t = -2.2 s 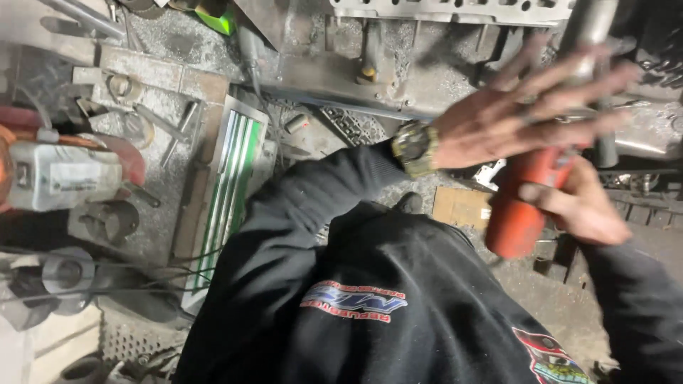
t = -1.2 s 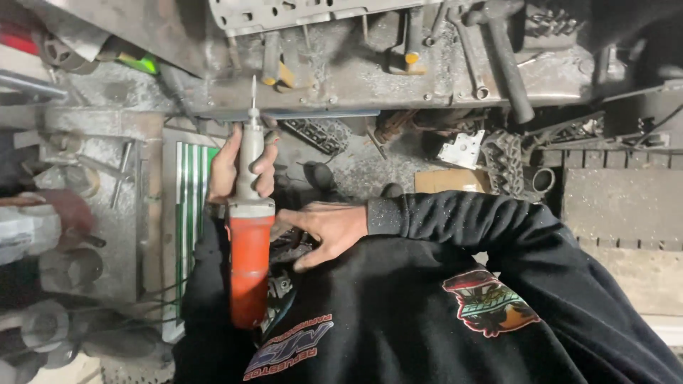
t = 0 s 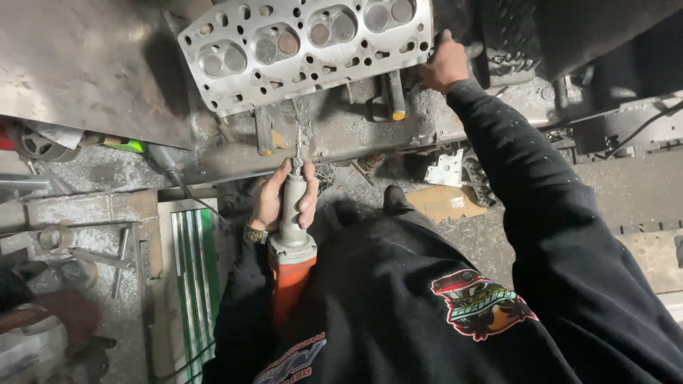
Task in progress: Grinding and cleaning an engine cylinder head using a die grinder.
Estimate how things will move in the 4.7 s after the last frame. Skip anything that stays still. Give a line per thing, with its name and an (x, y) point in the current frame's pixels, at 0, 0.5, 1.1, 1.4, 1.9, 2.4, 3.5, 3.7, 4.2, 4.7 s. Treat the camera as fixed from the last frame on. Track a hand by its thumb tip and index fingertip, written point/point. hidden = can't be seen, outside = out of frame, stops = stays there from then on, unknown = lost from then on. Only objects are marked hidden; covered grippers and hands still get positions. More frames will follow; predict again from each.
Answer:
orange die grinder: (292, 247) (301, 242) (286, 257) (279, 269) (277, 276) (283, 275) (291, 272) stops
long steel combination wrench: hidden hidden (324, 211) (299, 237) (292, 237) (291, 250) (336, 239) (325, 240) (326, 289) (338, 278)
steel combination wrench: (365, 100) (404, 45) (237, 273) (188, 310) (176, 309) (132, 320) (295, 250) (289, 253) (273, 228) (300, 245)
slim tapered burr bit: (299, 139) (298, 139) (313, 159) (309, 176) (312, 190) (316, 186) (341, 198) (342, 198) (342, 206) (346, 197)
left hand: (282, 160)/(309, 175) (287, 158)/(316, 167) (297, 172)/(315, 192) (295, 192)/(322, 198) (303, 216)/(318, 217) (316, 217)/(319, 208) (337, 233)/(344, 227) (334, 233)/(345, 230) (323, 233)/(343, 243) (324, 209)/(341, 226)
right hand: (428, 66)/(448, 40) (404, 20)/(411, 24) (373, 201)/(369, 188) (366, 224)/(363, 211) (356, 234)/(348, 216) (373, 222)/(378, 212) (362, 248)/(367, 233) (369, 246)/(372, 241) (334, 199)/(330, 185) (346, 199)/(338, 190)

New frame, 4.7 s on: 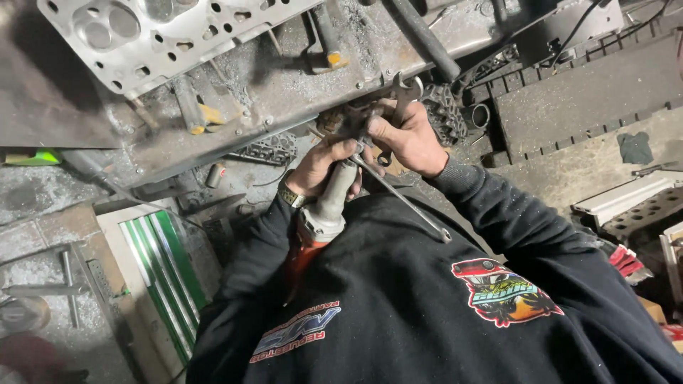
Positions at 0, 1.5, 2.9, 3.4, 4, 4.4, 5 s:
orange die grinder: (321, 224) (317, 209) (315, 212) (295, 224) (261, 255) stops
long steel combination wrench: (400, 197) (379, 166) (387, 164) (371, 171) (333, 198) (324, 194) (325, 194)
steel combination wrench: (396, 117) hidden outside (345, 78) (273, 124) (266, 135) (276, 146)
thick oval-head burr bit: hidden hidden hidden (315, 97) (251, 146) (249, 150) (254, 152)
left hand: (349, 141)/(368, 160) (327, 132)/(343, 141) (329, 136)/(344, 143) (308, 147)/(323, 149) (263, 182)/(279, 180) (257, 182)/(273, 175) (253, 184)/(272, 174)

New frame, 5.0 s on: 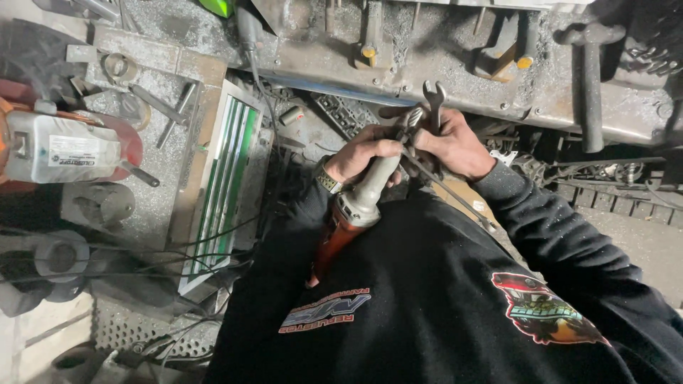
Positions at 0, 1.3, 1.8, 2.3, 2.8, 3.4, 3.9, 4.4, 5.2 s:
orange die grinder: (355, 209) (354, 206) (356, 208) (358, 204) (363, 213) (372, 241) (345, 205) (333, 169) (328, 113)
long steel combination wrench: (448, 191) (447, 186) (448, 180) (436, 156) (443, 158) hidden hidden hidden hidden
steel combination wrench: (435, 126) (437, 140) (446, 148) (434, 131) (445, 134) (431, 39) hidden hidden hidden
thick oval-head burr bit: (413, 119) (409, 115) (410, 117) (404, 110) (397, 116) (360, 94) (326, 75) (322, 23) hidden
left hand: (395, 145)/(408, 147) (414, 155)/(417, 152) (414, 153)/(410, 155) (406, 143)/(414, 145) (405, 147)/(410, 156) (371, 179)/(371, 148) (329, 131)/(336, 105) (346, 191)/(346, 165) (322, 135)/(307, 102)
right hand: (416, 136)/(400, 121) (433, 186)/(413, 139) (464, 204)/(447, 146) (443, 160)/(445, 131) (447, 150)/(446, 143) (431, 50)/(430, 73) (369, 226)/(335, 194) (385, 153)/(374, 135) (337, 64)/(337, 56)

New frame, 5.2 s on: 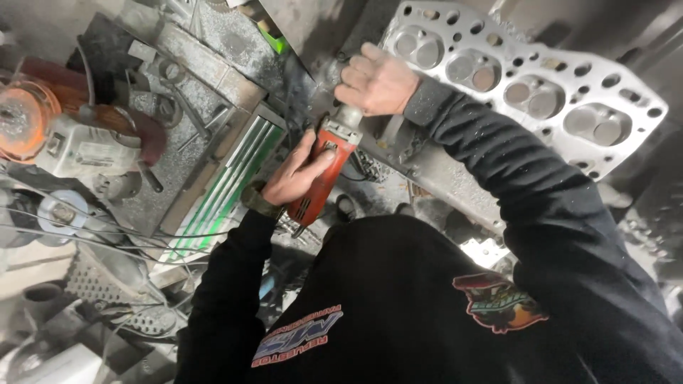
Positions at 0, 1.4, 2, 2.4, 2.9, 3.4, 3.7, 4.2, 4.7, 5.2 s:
left hand: (330, 154)/(326, 127) (341, 142)/(333, 107) (342, 143)/(334, 117) (341, 142)/(333, 113) (340, 144)/(335, 116) (337, 145)/(335, 127) stops

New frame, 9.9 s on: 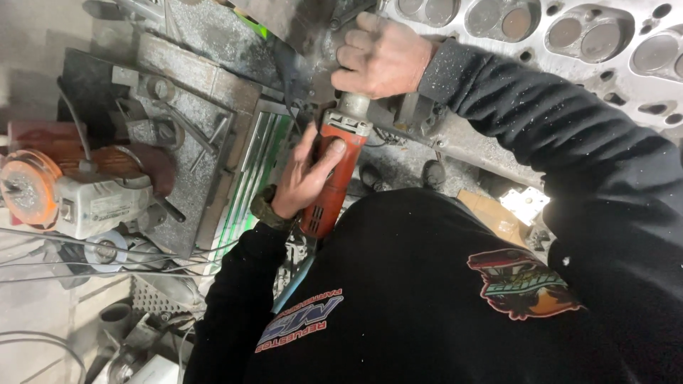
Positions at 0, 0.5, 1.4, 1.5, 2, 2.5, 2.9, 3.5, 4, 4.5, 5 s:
left hand: (340, 145)/(339, 120) (335, 139)/(330, 109) (335, 138)/(330, 109) (335, 139)/(332, 112) (335, 141)/(336, 122) (337, 137)/(334, 117) (337, 146)/(338, 127) (341, 147)/(339, 129) (338, 144)/(326, 107) (341, 143)/(334, 119) (341, 137)/(325, 92)
right hand: (358, 84)/(357, 75) (352, 80)/(357, 70) (349, 84)/(350, 72) (350, 85)/(349, 71) (350, 91)/(346, 72) (353, 89)/(351, 71) (350, 96)/(350, 78) (355, 95)/(351, 78) (348, 89)/(352, 76) (357, 92)/(352, 75) (350, 77)/(354, 70)

